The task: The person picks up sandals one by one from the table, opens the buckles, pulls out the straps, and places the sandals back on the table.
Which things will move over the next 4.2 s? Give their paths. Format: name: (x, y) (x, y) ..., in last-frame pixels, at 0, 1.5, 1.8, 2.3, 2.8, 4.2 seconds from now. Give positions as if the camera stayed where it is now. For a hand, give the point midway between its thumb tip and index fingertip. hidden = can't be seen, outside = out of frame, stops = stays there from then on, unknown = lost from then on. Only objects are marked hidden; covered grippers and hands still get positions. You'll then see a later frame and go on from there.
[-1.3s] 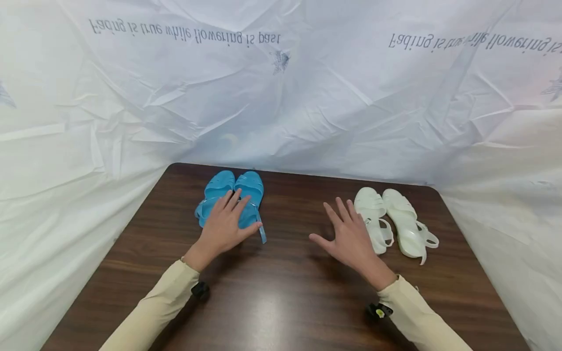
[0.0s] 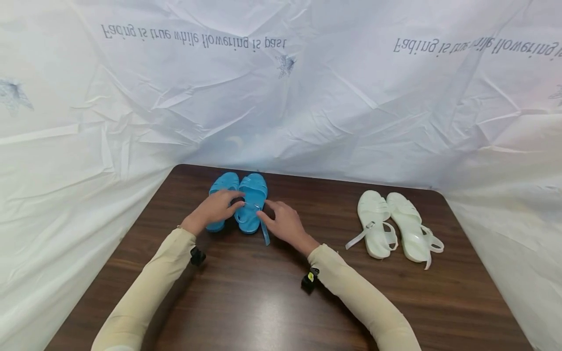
blue jelly sandal: (251, 202) (251, 203) (252, 204) (255, 205) (267, 211) (301, 257)
left hand: (244, 201) (246, 204) (249, 204) (253, 205) (266, 209) (299, 257)
right hand: (261, 208) (256, 211) (258, 210) (262, 210) (276, 217) (312, 266)

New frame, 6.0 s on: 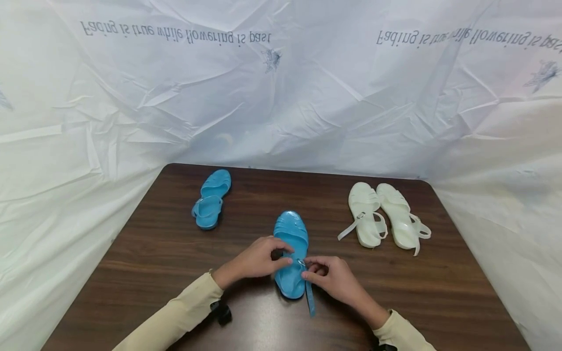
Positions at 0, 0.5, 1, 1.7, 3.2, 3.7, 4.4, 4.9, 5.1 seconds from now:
left hand: (296, 259) (309, 262) (305, 270) stops

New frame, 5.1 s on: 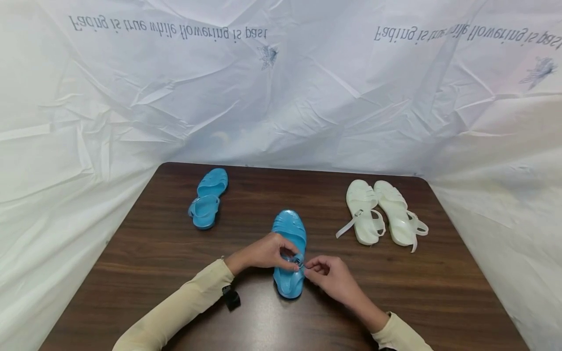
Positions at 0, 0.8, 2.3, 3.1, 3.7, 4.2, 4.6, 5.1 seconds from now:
right hand: (305, 273) (303, 271) (306, 275) (305, 272) (307, 267) (302, 261) stops

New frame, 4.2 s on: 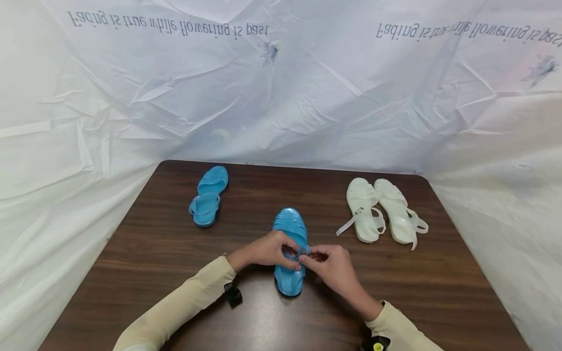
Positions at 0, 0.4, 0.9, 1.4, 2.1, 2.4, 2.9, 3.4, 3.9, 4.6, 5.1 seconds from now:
left hand: (302, 269) (302, 270) (300, 270) (300, 271) (304, 269) (303, 267) (300, 260) (296, 258) (295, 259) (297, 261) (292, 261)
right hand: (303, 259) (304, 258) (304, 257) (303, 256) (312, 257) (321, 266) (326, 274) (320, 268) (296, 262) stops

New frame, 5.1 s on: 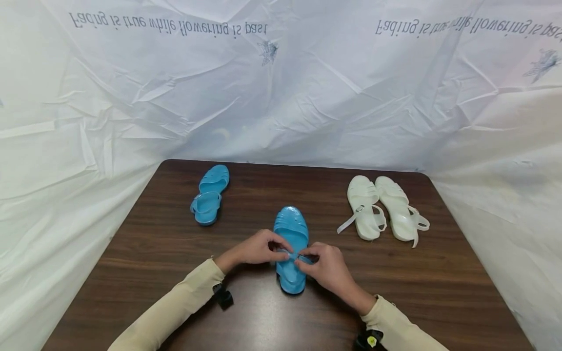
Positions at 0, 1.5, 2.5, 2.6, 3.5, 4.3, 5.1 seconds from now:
left hand: (293, 259) (289, 254) (305, 253) (306, 255) (298, 257) (293, 253) (298, 261)

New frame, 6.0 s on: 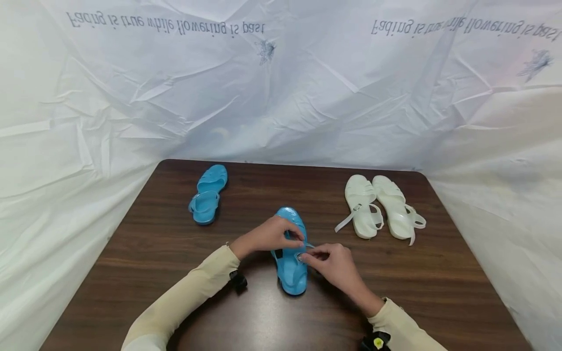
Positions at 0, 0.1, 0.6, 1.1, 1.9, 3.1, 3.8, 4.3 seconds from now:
blue jelly sandal: (292, 251) (292, 251) (292, 250) (290, 250) (290, 250) (278, 227) (255, 201) (243, 194)
left hand: (306, 248) (308, 248) (302, 242) (279, 252) (286, 261) (272, 235) (246, 206) (212, 189)
right hand: (306, 260) (311, 263) (312, 250) (306, 255) (300, 263) (291, 239) (266, 210) (252, 201)

